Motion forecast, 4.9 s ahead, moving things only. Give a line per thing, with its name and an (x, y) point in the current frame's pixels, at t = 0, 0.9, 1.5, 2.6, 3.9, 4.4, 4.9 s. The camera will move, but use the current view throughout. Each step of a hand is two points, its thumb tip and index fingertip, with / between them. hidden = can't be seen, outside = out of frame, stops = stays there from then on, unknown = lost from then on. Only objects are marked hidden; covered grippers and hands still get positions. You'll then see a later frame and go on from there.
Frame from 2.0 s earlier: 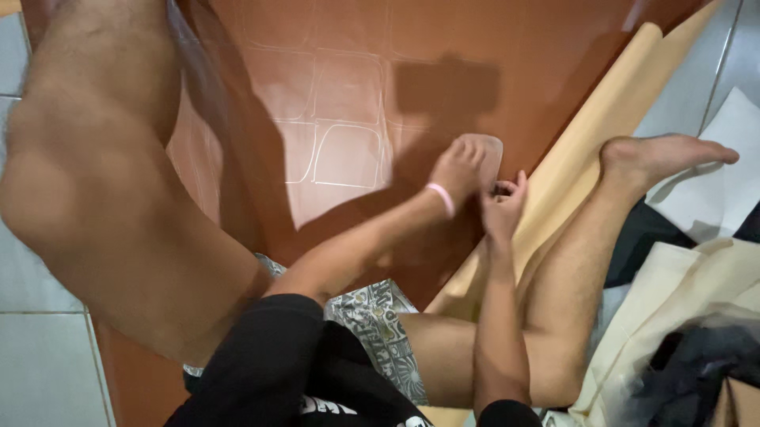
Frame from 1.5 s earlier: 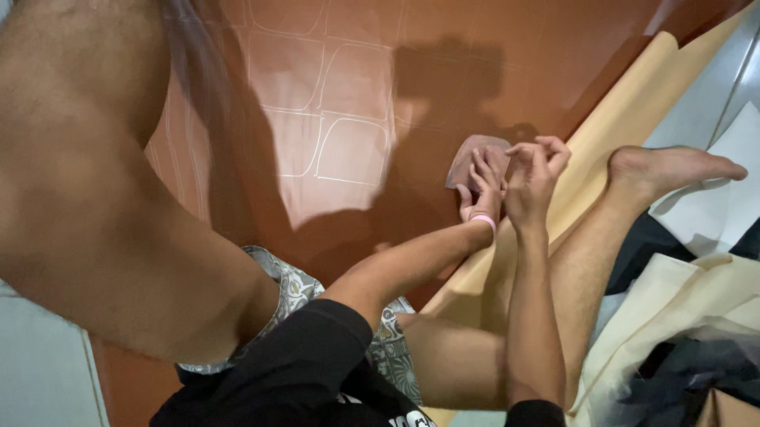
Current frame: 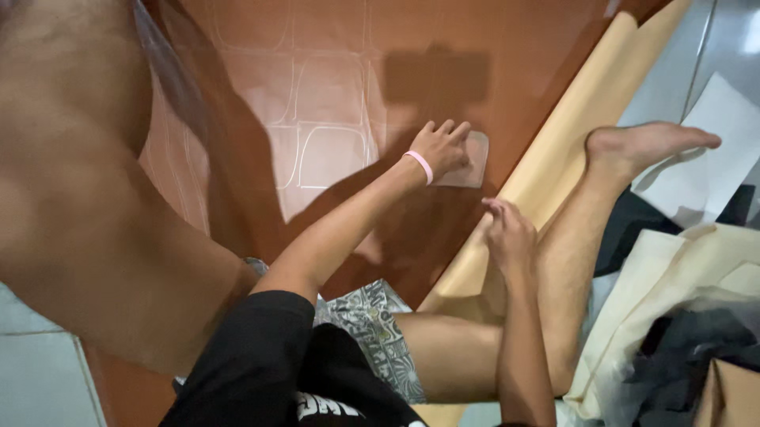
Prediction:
pink rounded pattern template with grey edges: (461, 160) (459, 149) (336, 201) (328, 229) (286, 229) (295, 219) (289, 216)
thin silver marking pen: (492, 206) (505, 172) (490, 162) (456, 142) hidden hidden hidden
left hand: (459, 165)/(461, 159) (457, 161)/(479, 150) (337, 201)/(314, 167) (327, 225)/(305, 196) (168, 364)/(154, 359) (200, 362)/(190, 357) (188, 364)/(177, 364)
right hand: (501, 203)/(490, 194) (527, 187)/(514, 178) (469, 175)/(492, 148) (440, 156)/(456, 128) (304, 254)/(315, 214) (308, 245)/(319, 208) (300, 241)/(315, 206)

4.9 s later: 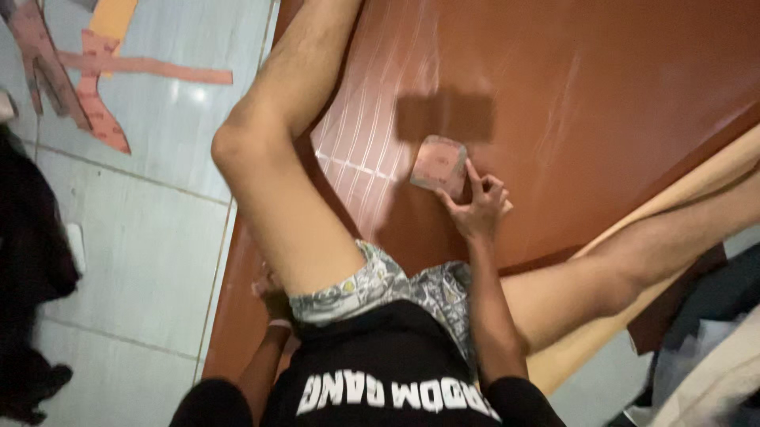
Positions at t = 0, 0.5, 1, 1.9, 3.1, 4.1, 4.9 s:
pink rounded pattern template with grey edges: (439, 165) (440, 167) (442, 167) (444, 167) (442, 172) (446, 165) (493, 186)
thin silver marking pen: hidden hidden hidden (429, 179) (436, 213) (528, 209) hidden
left hand: (278, 276)/(270, 272) (306, 159)/(301, 156) (441, 186)/(447, 164) (457, 191)/(456, 162) (432, 174)/(443, 172) (438, 150)/(422, 141) (449, 192)/(466, 178)
right hand: (439, 192)/(469, 163) (437, 196)/(471, 165) (445, 197)/(471, 165) (437, 186)/(423, 180) (443, 217)/(434, 205) (523, 209)/(524, 207) (490, 207)/(525, 189)

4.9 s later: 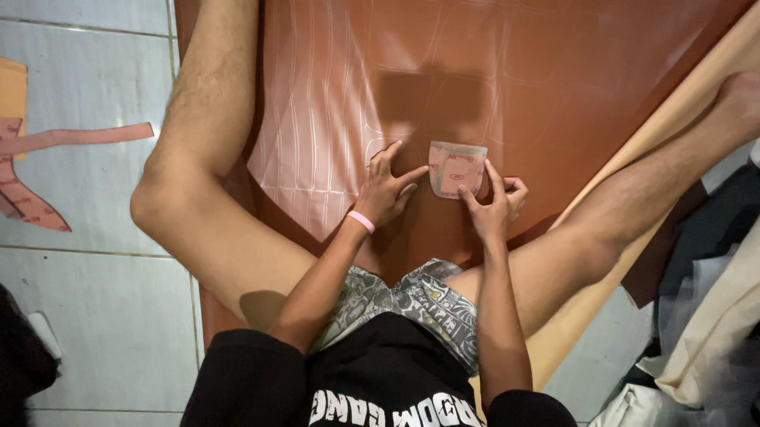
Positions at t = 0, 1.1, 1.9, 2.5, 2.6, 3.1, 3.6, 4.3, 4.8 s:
pink rounded pattern template with grey edges: (456, 170) (457, 167) (456, 169) (454, 168) (451, 168) (457, 170) (427, 145) (494, 169) (505, 175)
thin silver marking pen: hidden (511, 174) (446, 158) (507, 151) (501, 155) (450, 204) (528, 176) hidden hidden
left hand: (413, 187)/(426, 169) (458, 184)/(465, 157) (450, 195)/(465, 173) (456, 190)/(464, 173) (466, 187)/(464, 171) (451, 170)/(459, 159) (429, 158)/(414, 127) (457, 194)/(457, 178) (462, 184)/(479, 167)
right hand: (459, 191)/(490, 164) (505, 166)/(514, 159) (448, 176)/(443, 157) (520, 159)/(508, 149) (519, 163)/(507, 151) (462, 214)/(450, 208) (546, 187)/(533, 182) (493, 206)/(532, 171) (502, 204)/(535, 176)

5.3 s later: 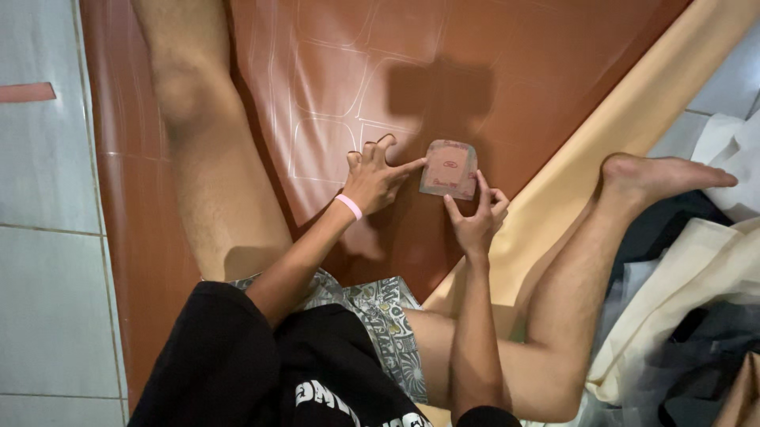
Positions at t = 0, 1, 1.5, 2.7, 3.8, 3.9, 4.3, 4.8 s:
thin silver marking pen: hidden (487, 160) (436, 187) (446, 147) (450, 209) (441, 206) (495, 211) hidden
left hand: (399, 180)/(423, 161) (438, 190)/(464, 170) (442, 210)/(463, 189) (438, 190)/(463, 170) (437, 181)/(444, 179) (435, 182)/(442, 180) (431, 186)/(444, 181) (467, 170)/(494, 166)
right hand: (447, 199)/(480, 173) (495, 172)/(484, 163) (440, 196)/(432, 191) (445, 168)/(440, 153) (456, 218)/(450, 205) (444, 216)/(437, 206) (499, 223)/(491, 211) outside

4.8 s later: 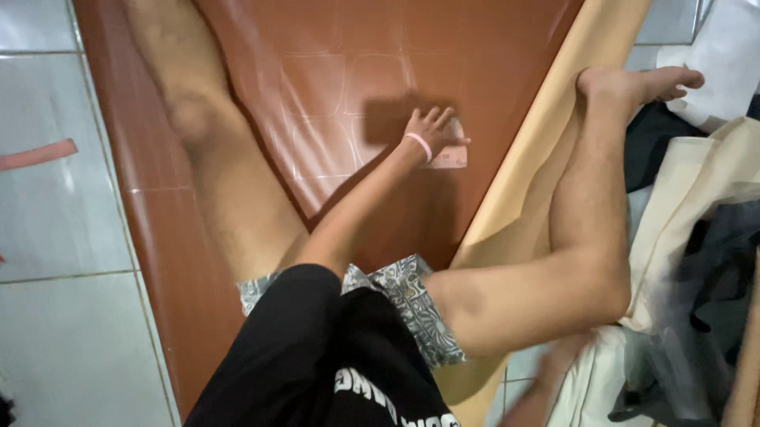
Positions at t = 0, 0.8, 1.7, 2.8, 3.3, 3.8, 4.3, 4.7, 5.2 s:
pink rounded pattern template with grey edges: (444, 144) (458, 122) (489, 138) (487, 140) (485, 139) (488, 137) (484, 141) (479, 142) (486, 140)
thin silver marking pen: hidden hidden hidden hidden (544, 118) (491, 146) (481, 143) (475, 112) (539, 114)
left hand: (453, 142)/(477, 132) (450, 109)/(427, 102) (444, 153)/(458, 135) (445, 153)/(461, 137) (477, 152)/(491, 128) (498, 165)/(504, 131) (512, 178)/(513, 150) (497, 186)/(495, 168) (500, 149)/(500, 132)
right hand: (650, 366)/(662, 359) (695, 298)/(705, 289) (487, 160)/(515, 135) (489, 160)/(509, 140) (545, 127)/(537, 121) (494, 151)/(486, 149) (487, 151)/(483, 148) (481, 127)/(475, 115) (548, 116)/(539, 113)

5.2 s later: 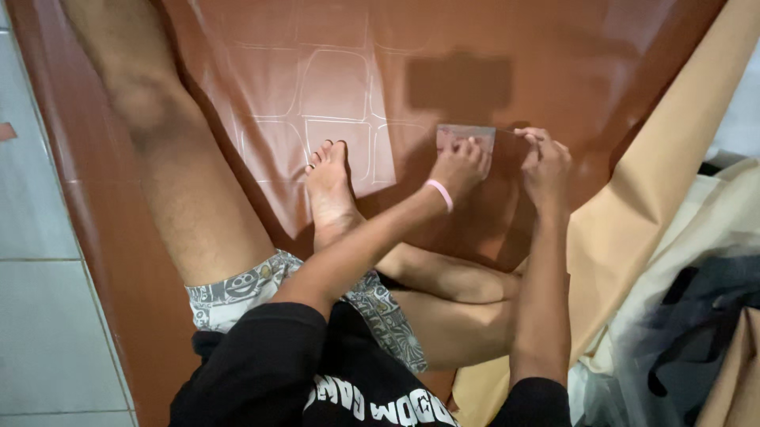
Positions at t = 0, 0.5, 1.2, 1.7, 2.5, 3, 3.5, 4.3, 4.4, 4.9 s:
pink rounded pattern template with grey edges: (465, 152) (467, 154) (401, 116) (277, 195) (304, 199) (301, 201) (297, 205) (297, 203) (292, 206) (306, 194)
thin silver marking pen: (520, 133) (476, 192) (515, 201) hidden hidden hidden hidden hidden hidden (333, 182)
left hand: (479, 163)/(482, 144) (456, 156)/(470, 148) (401, 126)/(384, 98) (265, 251)/(251, 218) (192, 346)/(166, 334) (172, 338)/(151, 329) (121, 283)/(89, 280) (245, 234)/(249, 215) (255, 230)/(259, 211) (330, 208)/(322, 187)
right hand: (530, 136)/(521, 132) (484, 197)/(474, 189) (532, 211)/(519, 208) (311, 201)/(315, 197) (315, 206)/(328, 186) (307, 223)/(327, 192) (303, 225)/(319, 193) (304, 224)/(322, 191) (305, 223)/(323, 191) (337, 193)/(336, 184)

